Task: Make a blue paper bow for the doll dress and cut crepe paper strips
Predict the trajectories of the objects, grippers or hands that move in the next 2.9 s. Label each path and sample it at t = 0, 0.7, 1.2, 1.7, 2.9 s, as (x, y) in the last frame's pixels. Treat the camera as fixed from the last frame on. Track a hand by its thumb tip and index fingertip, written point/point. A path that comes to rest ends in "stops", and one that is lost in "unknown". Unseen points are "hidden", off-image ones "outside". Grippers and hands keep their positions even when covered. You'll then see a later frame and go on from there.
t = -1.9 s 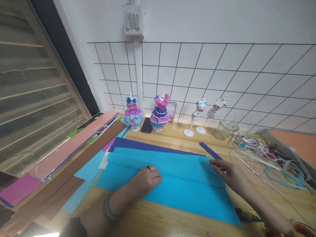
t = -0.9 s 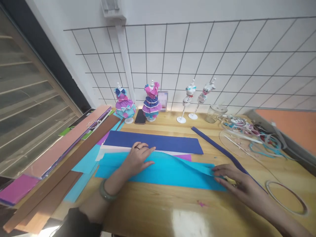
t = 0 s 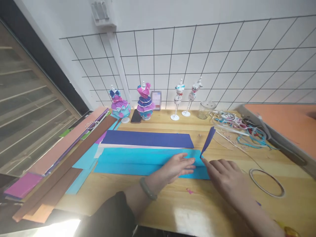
narrow dark blue paper strip: (206, 146) (185, 166) (178, 160) (179, 160) (175, 153)
left hand: (194, 160)/(189, 153) (188, 151)/(189, 153) (171, 145)/(174, 144) (172, 146)/(173, 143) (151, 136)/(149, 137)
right hand: (211, 171)/(203, 161) (192, 184)/(183, 177) (190, 179)/(183, 169) (194, 182)/(187, 171) (195, 161)/(190, 158)

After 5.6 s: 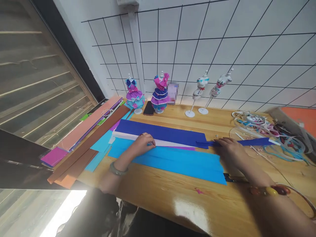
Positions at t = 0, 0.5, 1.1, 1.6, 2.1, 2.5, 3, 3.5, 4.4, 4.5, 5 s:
turquoise crepe paper sheet: (164, 160) (162, 163) (162, 163) (162, 163) (162, 163) (165, 165) (168, 165) (171, 147) (167, 142) stops
narrow dark blue paper strip: hidden (203, 135) (159, 141) (148, 130) (132, 117) stops
left hand: (156, 147)/(155, 147) (156, 166)/(157, 158) (146, 137)/(145, 142) (127, 126)/(128, 129) (118, 118)/(119, 118) (126, 128)/(125, 128) (138, 148)/(138, 146) (142, 132)/(142, 130) (148, 148)/(158, 144) (148, 147)/(158, 144) (154, 152)/(155, 147)

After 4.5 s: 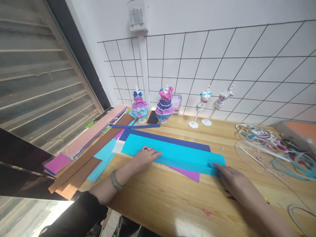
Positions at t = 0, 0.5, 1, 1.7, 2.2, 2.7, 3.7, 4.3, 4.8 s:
left hand: (152, 158)/(162, 154) (158, 163)/(158, 158) (153, 156)/(164, 150) (137, 145)/(137, 145) (134, 138)/(132, 141) (134, 137)/(132, 139) (133, 136)/(130, 129) stops
right hand: (220, 176)/(213, 166) (216, 178)/(212, 174) (221, 171)/(218, 170) (225, 166)/(222, 165) (223, 161)/(221, 164) (221, 161)/(220, 163) stops

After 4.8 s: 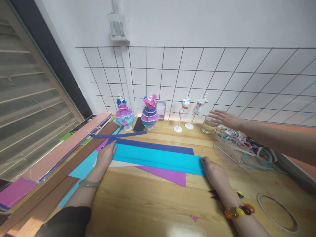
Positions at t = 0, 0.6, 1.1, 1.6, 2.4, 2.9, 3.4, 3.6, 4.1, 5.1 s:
turquoise crepe paper sheet: (157, 159) (158, 159) (159, 159) (150, 156) (157, 159) (159, 159) (158, 159) (157, 158) (160, 159) (167, 161)
left hand: (117, 146)/(116, 140) (114, 147)/(114, 139) (162, 170)/(163, 154) (171, 183)/(172, 163) (166, 180)/(166, 161) (129, 166)/(128, 152) (127, 164)/(127, 150) unknown
right hand: (202, 163)/(204, 164) (203, 164)/(205, 166) (203, 164)/(204, 166) (188, 165)/(188, 156) (191, 185)/(191, 165) (193, 187)/(189, 169) (196, 183)/(197, 167) (201, 179)/(200, 167) (225, 164)/(222, 156) (198, 161)/(197, 163)

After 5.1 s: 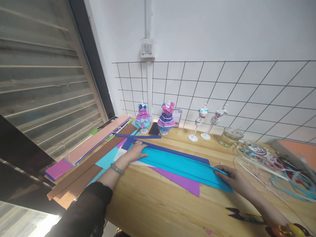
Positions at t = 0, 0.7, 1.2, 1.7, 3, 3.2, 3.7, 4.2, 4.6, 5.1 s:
turquoise crepe paper sheet: (180, 166) (167, 170) (153, 177) (152, 164) (152, 164) (154, 168) (156, 175) (154, 174) (153, 147) (155, 167)
left hand: (149, 155)/(148, 147) (143, 173)/(133, 166) (132, 187)/(125, 188) (125, 164)/(127, 163) (137, 175)/(134, 174) (137, 179)/(133, 180) (138, 172)/(141, 161) (140, 171)/(136, 168) (136, 149)/(135, 149) (140, 180)/(135, 184)
right hand: (214, 172)/(212, 174) (212, 152)/(210, 148) (186, 144)/(185, 136) (189, 152)/(186, 148) (195, 160)/(191, 160) (199, 167)/(196, 168) (197, 156)/(195, 156) (194, 155)/(193, 153) (197, 144)/(197, 145) (210, 168)/(208, 170)

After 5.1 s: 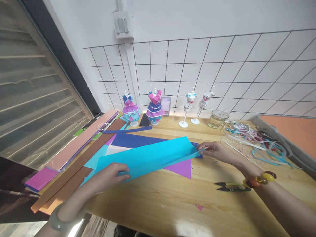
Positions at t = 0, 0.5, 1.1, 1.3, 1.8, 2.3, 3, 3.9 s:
turquoise crepe paper sheet: (146, 159) (153, 171) (149, 169) (150, 167) (153, 160) stops
left hand: (131, 175)/(126, 180) (140, 190)/(141, 183) (140, 200)/(151, 186) (136, 196)/(144, 178) (124, 180)/(128, 179) (114, 178)/(103, 182) (112, 178)/(107, 185) (112, 178)/(107, 182)
right hand: (199, 152)/(198, 153) (211, 171)/(207, 172) (207, 168)/(202, 167) (203, 162)/(200, 163) (199, 154)/(201, 161) (198, 156)/(198, 160) (199, 159)/(200, 160) (199, 160)/(197, 155)

